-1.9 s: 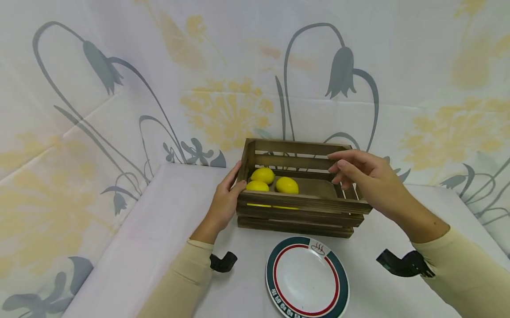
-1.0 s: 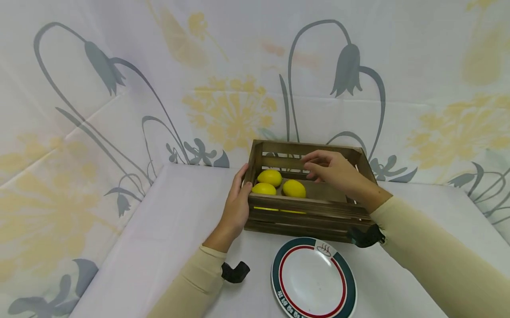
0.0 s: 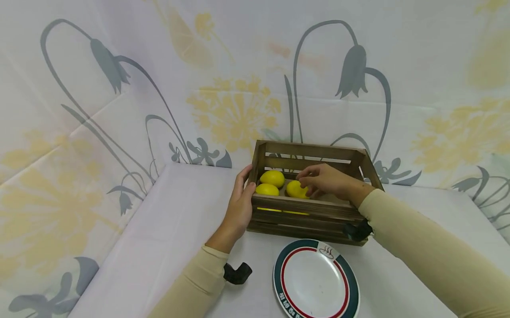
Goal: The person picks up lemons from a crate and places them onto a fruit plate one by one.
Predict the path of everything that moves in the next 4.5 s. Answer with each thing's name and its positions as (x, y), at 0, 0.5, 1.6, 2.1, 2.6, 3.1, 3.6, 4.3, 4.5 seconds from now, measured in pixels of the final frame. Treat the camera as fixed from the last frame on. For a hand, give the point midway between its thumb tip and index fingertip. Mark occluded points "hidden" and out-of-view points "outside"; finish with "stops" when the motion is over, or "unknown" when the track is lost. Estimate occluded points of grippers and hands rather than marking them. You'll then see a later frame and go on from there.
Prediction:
yellow lemon: (296, 212) (296, 212) (296, 212) (296, 212) (296, 212) (291, 210) (294, 204) (289, 194) (288, 190)
right hand: (300, 180) (300, 184) (301, 195) (298, 199) (298, 202) (297, 202) (298, 199) (292, 190) (292, 187)

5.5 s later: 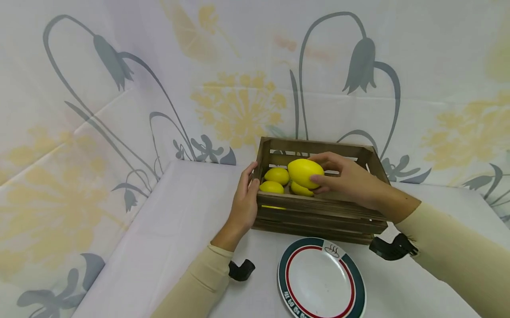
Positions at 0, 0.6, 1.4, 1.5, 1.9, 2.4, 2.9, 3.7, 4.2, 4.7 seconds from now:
yellow lemon: (306, 173) (316, 186) (319, 233) (316, 236) (312, 244) (309, 248) (310, 251) stops
left hand: (260, 170) (270, 181) (270, 190) stops
right hand: (310, 170) (323, 183) (325, 225) (323, 228) (317, 235) (314, 241) (312, 245) (315, 248) stops

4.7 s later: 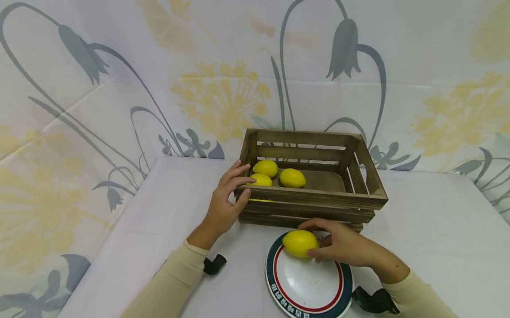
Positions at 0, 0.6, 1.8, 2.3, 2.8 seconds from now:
right hand: (304, 240) (305, 233) (319, 156) (307, 134) (292, 124)

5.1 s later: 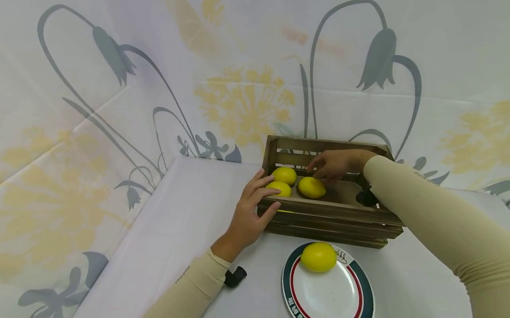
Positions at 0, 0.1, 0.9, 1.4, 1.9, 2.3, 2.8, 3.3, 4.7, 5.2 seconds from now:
yellow lemon: (312, 187) (312, 187) (308, 187) (305, 188) (303, 186) (302, 177) (305, 168) (306, 158) (328, 160) (337, 169)
right hand: (312, 175) (312, 176) (306, 184) (303, 186) (300, 185) (301, 177) (304, 166) (304, 157) (328, 158) (339, 167)

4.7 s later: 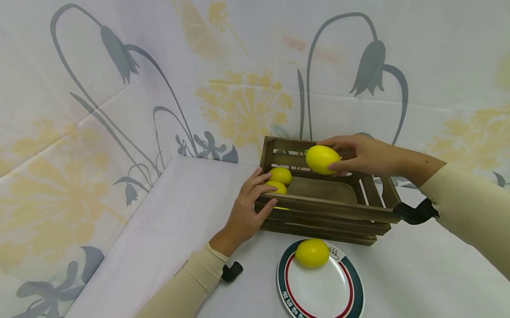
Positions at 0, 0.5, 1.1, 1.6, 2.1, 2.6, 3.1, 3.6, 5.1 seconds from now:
yellow lemon: (323, 160) (331, 168) (338, 178) (340, 192) (343, 205) (343, 217) (339, 230) (338, 235) (340, 240)
right hand: (323, 158) (333, 166) (340, 177) (344, 190) (346, 203) (349, 215) (343, 228) (342, 231) (344, 236)

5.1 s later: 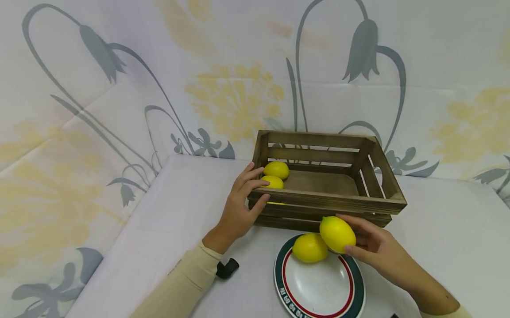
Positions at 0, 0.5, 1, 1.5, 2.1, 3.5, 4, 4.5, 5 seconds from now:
yellow lemon: (337, 235) (338, 235) (336, 237) (333, 240) (331, 244) (326, 248) stops
right hand: (341, 230) (340, 230) (337, 232) (335, 236) (331, 239) (333, 241) (337, 237) (341, 235) (343, 209)

